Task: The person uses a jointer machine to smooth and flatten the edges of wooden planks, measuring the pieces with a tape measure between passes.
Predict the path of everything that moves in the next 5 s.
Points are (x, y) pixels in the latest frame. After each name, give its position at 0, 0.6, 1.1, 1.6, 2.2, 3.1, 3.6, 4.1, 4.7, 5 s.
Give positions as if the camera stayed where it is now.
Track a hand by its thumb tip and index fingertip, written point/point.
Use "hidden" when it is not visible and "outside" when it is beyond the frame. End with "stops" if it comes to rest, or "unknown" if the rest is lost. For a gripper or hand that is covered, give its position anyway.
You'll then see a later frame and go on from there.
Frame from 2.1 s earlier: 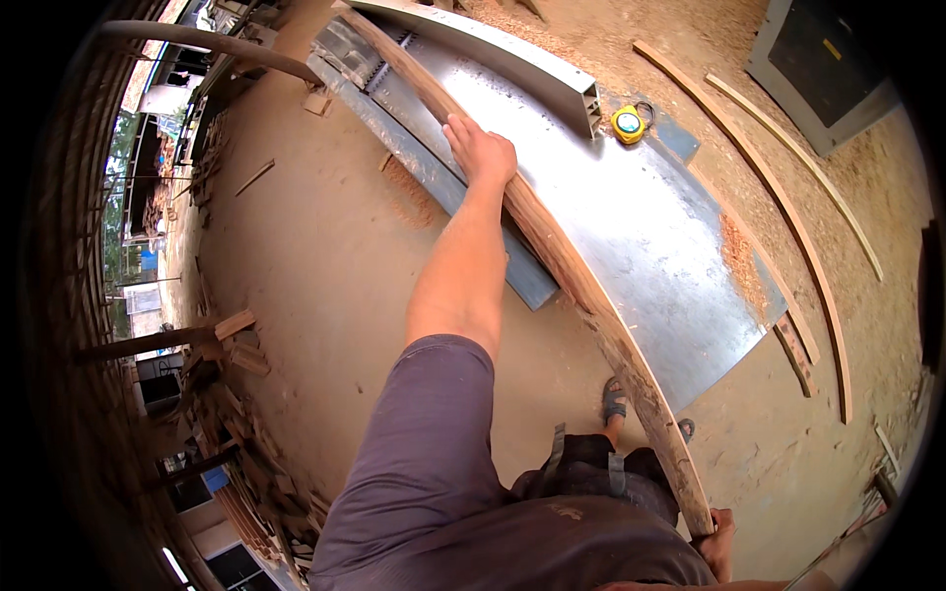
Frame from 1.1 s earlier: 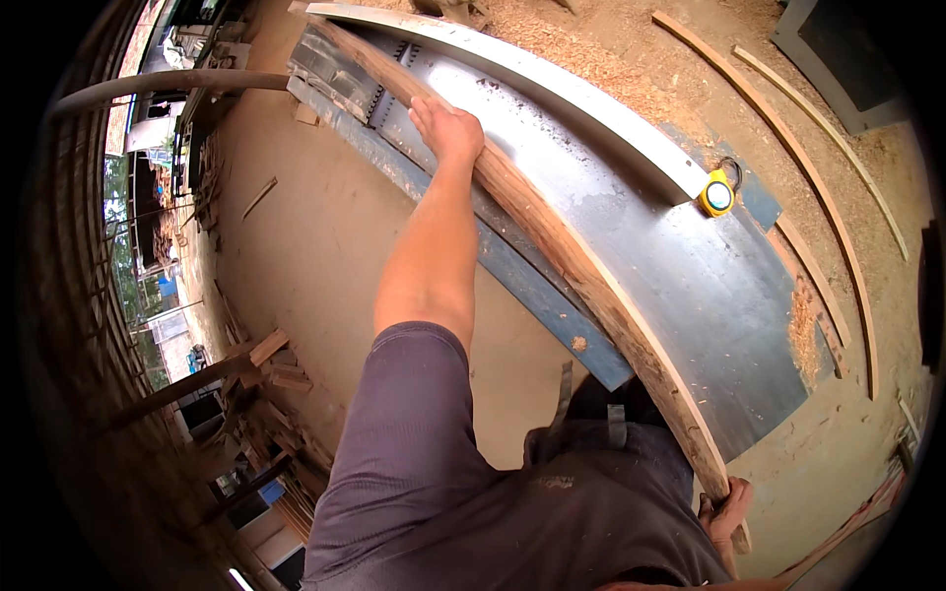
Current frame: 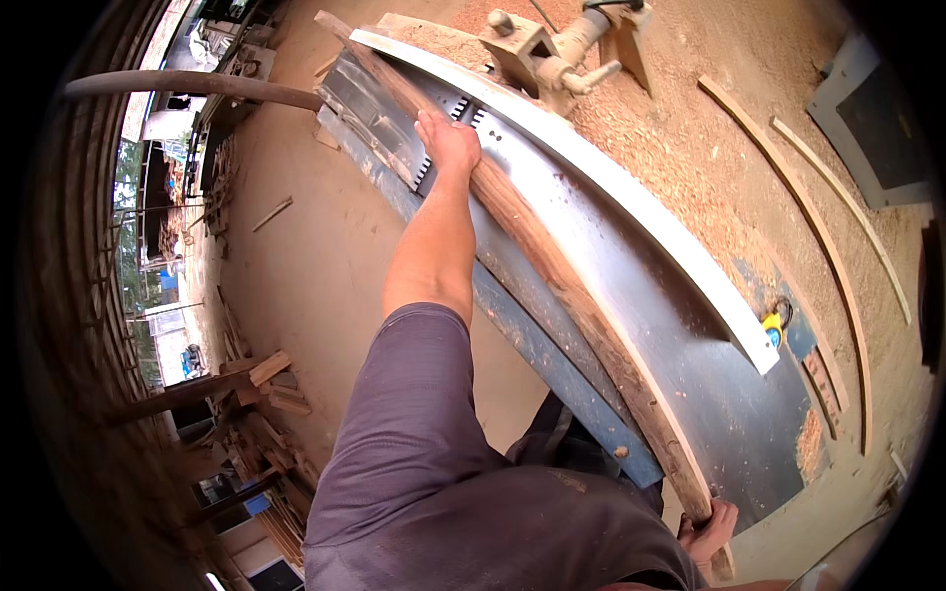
long wooden plank: (495, 192) (462, 160) (510, 208) (535, 235) (495, 183) (449, 135) (437, 129) (466, 164) (453, 150) (442, 133)
left hand: (459, 123)/(436, 113) (421, 84)/(403, 77) (483, 137)/(456, 124) (493, 157)/(465, 138) (457, 117)/(432, 102) (422, 80)/(400, 67) (423, 83)/(400, 72) (504, 176)/(474, 155) (496, 170)/(465, 150) (479, 149)/(453, 132)
right hand: (691, 523)/(713, 503) (661, 477)/(686, 453) (665, 494)/(694, 464) (685, 517)/(706, 493) (663, 483)/(685, 450) (623, 415)/(645, 380) (599, 389)/(620, 353) (592, 384)/(611, 331) (593, 385)/(604, 338) (579, 358)/(585, 316)

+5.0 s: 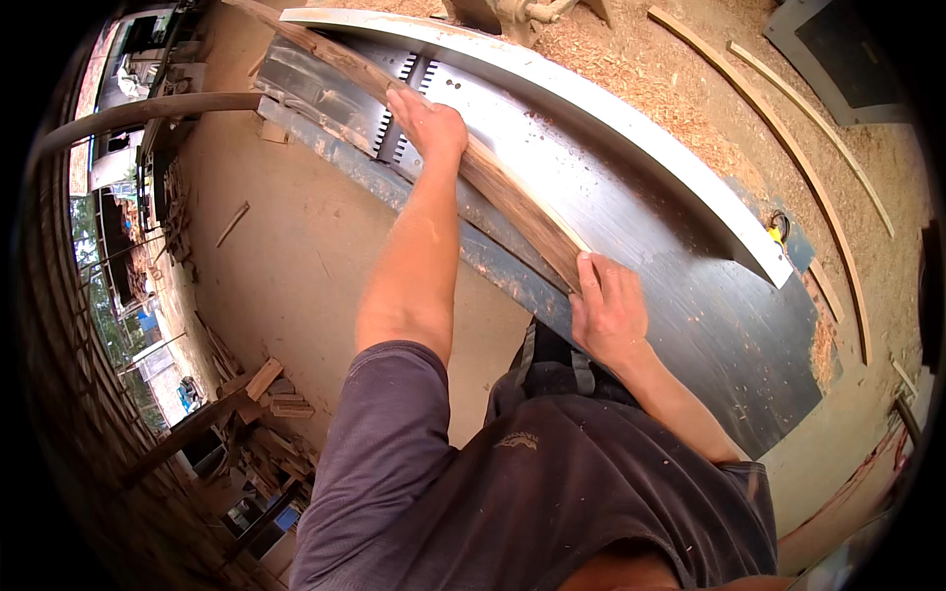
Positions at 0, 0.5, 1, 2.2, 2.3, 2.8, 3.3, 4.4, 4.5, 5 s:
long wooden plank: (392, 92) (377, 76) (352, 62) (342, 81) (389, 96) (665, 238) (668, 258) (688, 335) (685, 334) (647, 284)
left hand: (433, 104)/(401, 92) (397, 80)/(371, 71) (360, 60)/(349, 54) (450, 89)/(419, 73) (517, 124)/(481, 100) (672, 391)/(666, 365) (648, 329)/(623, 300) (606, 211)/(564, 194) (602, 207)/(560, 191) (518, 136)/(476, 126)
right hand: (583, 300)/(582, 254) (548, 250)/(537, 216) (483, 191)/(474, 162) (598, 276)/(598, 218) (658, 328)/(672, 281) (767, 472)/(794, 448) (745, 411)/(763, 390) (786, 499)/(791, 487) (785, 498)/(790, 487) (778, 483)/(783, 470)

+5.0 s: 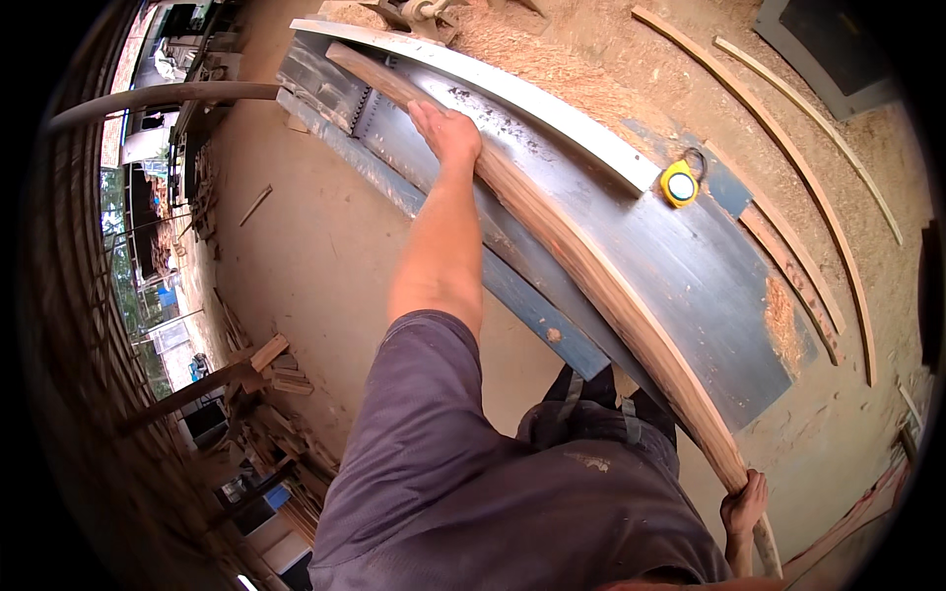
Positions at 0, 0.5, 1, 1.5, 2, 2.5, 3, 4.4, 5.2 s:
long wooden plank: (550, 225) (498, 170) (479, 154) (450, 135) (423, 118) (404, 105) (380, 93) (389, 106) (356, 77)
left hand: (449, 108)/(420, 103) (425, 87)/(402, 84) (409, 83)/(388, 81) (394, 74)/(376, 71) (374, 63)/(358, 62) (351, 57)/(336, 54) (343, 46)/(331, 43) (359, 61)/(345, 57) (341, 43)/(329, 39)
right hand: (742, 491)/(748, 475) (736, 469)/(741, 451) (728, 458)/(734, 439) (714, 439)/(719, 418) (689, 411)/(693, 390) (653, 380)/(658, 358) (617, 338)/(628, 312) (572, 302)/(575, 276) (502, 237)/(506, 212)

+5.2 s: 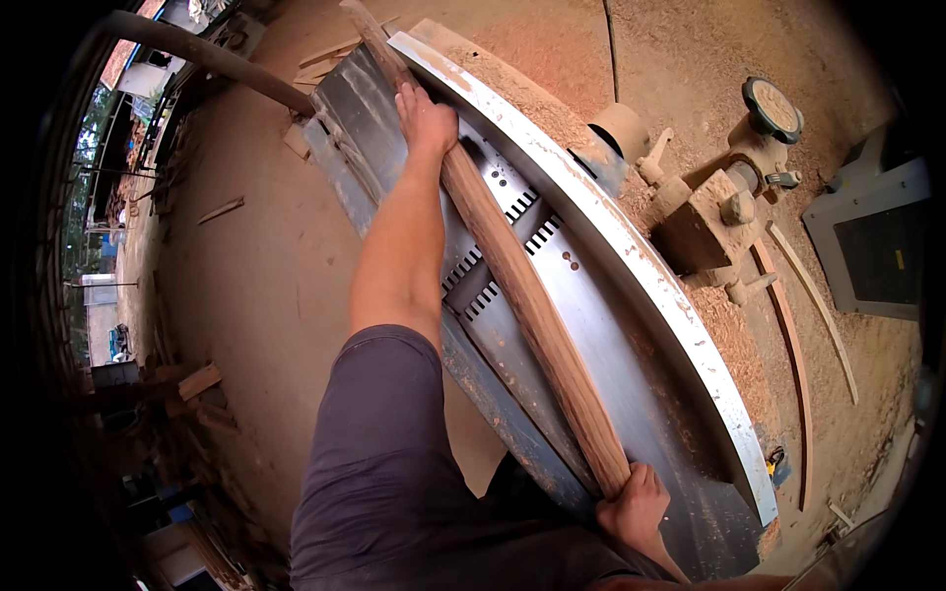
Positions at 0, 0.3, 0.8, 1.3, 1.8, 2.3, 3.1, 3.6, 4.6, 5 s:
long wooden plank: (476, 207) (485, 226) (546, 348) (537, 323) (506, 269) (489, 229) (563, 370) (556, 327) (525, 263) (517, 244)
left hand: (438, 106)/(418, 88) (450, 126)/(426, 106) (515, 239)/(486, 209) (488, 201)/(461, 171) (457, 146)/(438, 125) (435, 106)/(429, 103) (521, 253)/(495, 219) (506, 214)/(478, 180) (464, 148)/(440, 121) (445, 120)/(430, 103)
right hand: (615, 496)/(629, 478) (608, 503)/(633, 475) (645, 582)/(664, 567) (649, 564)/(657, 555) (636, 548)/(649, 530) (625, 518)/(640, 497) (661, 587)/(667, 570) (674, 583)/(676, 568) (669, 574)/(677, 560) (667, 560)/(676, 546)

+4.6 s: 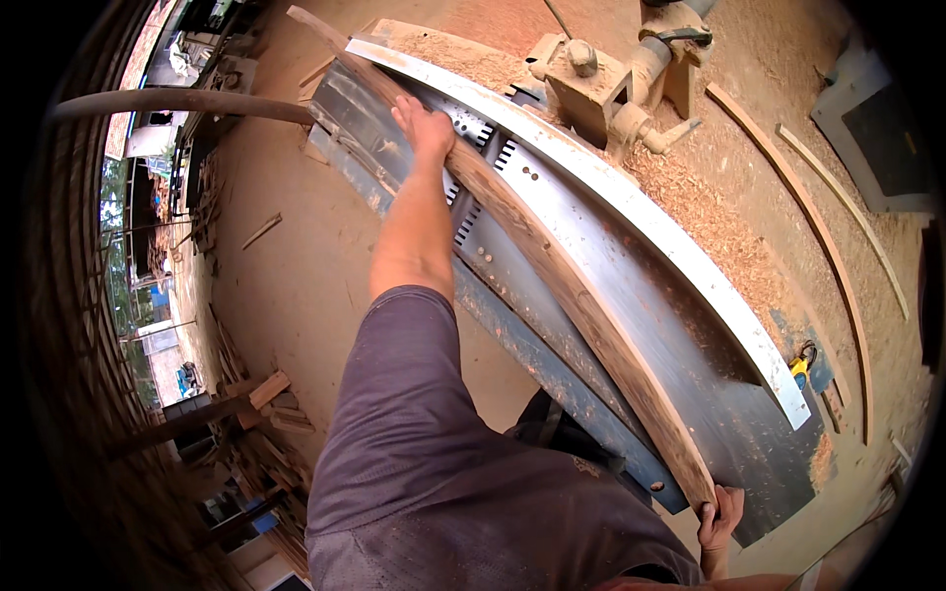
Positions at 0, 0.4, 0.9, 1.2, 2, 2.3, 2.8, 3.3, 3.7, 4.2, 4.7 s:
long wooden plank: (485, 185) (475, 172) (468, 172) (472, 167) (464, 161) (454, 149) (427, 129) (389, 101) (353, 95) (378, 164) (465, 383)
left hand: (433, 114)/(410, 98) (414, 96)/(400, 87) (412, 95)/(393, 83) (430, 106)/(401, 94) (503, 182)/(466, 155) (499, 183)/(462, 154) (456, 141)/(425, 120) (416, 103)/(394, 86) (406, 116)/(385, 92) (478, 214)/(427, 190) (545, 420)/(539, 390)
right hand: (709, 504)/(718, 488) (701, 484)/(712, 468) (687, 456)/(699, 439) (676, 439)/(689, 418) (618, 354)/(630, 335) (595, 327)/(603, 305) (546, 271)/(547, 248) (476, 207)/(477, 182) (455, 233)/(464, 198) (552, 390)/(577, 321) (607, 528)/(621, 479)

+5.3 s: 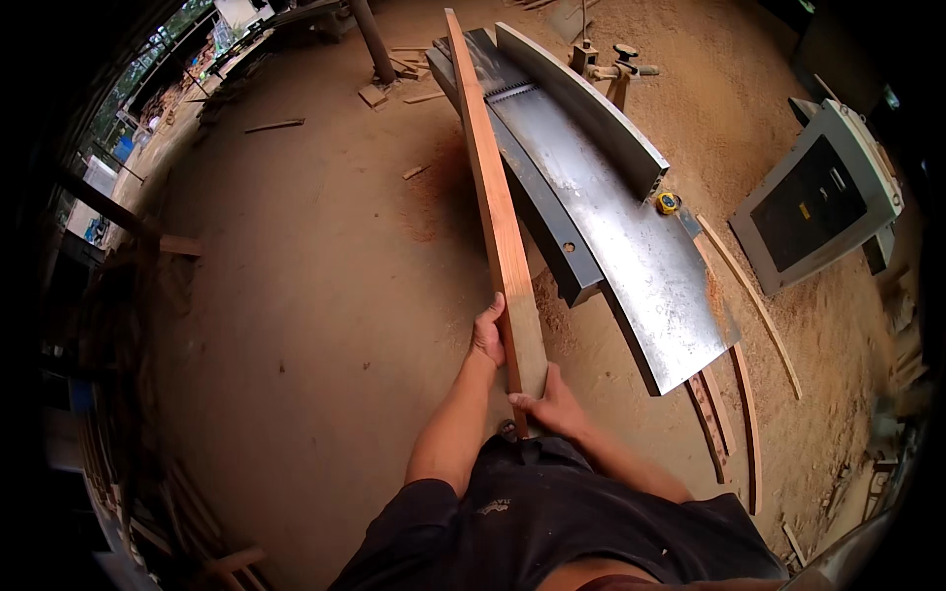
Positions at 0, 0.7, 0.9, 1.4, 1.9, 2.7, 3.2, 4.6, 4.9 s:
long wooden plank: (488, 170) (678, 309) (776, 386) (800, 381) (639, 294) (613, 295) (586, 248) (611, 229) (615, 260)
left hand: (492, 292)/(523, 299) (656, 402)/(664, 385) (734, 426)/(761, 403) (773, 390)/(797, 357) (675, 431)/(652, 421) (605, 224)/(580, 201) (564, 161)/(548, 144) (639, 247)/(618, 218) (615, 211)/(598, 188)
right hand: (515, 397)/(540, 368) (703, 454)/(660, 473) (776, 425)/(742, 442) (816, 404)/(776, 420) (667, 518)/(689, 478) (666, 590)/(666, 580) (661, 582)/(661, 562) (683, 469)/(699, 460) (681, 523)/(696, 516)

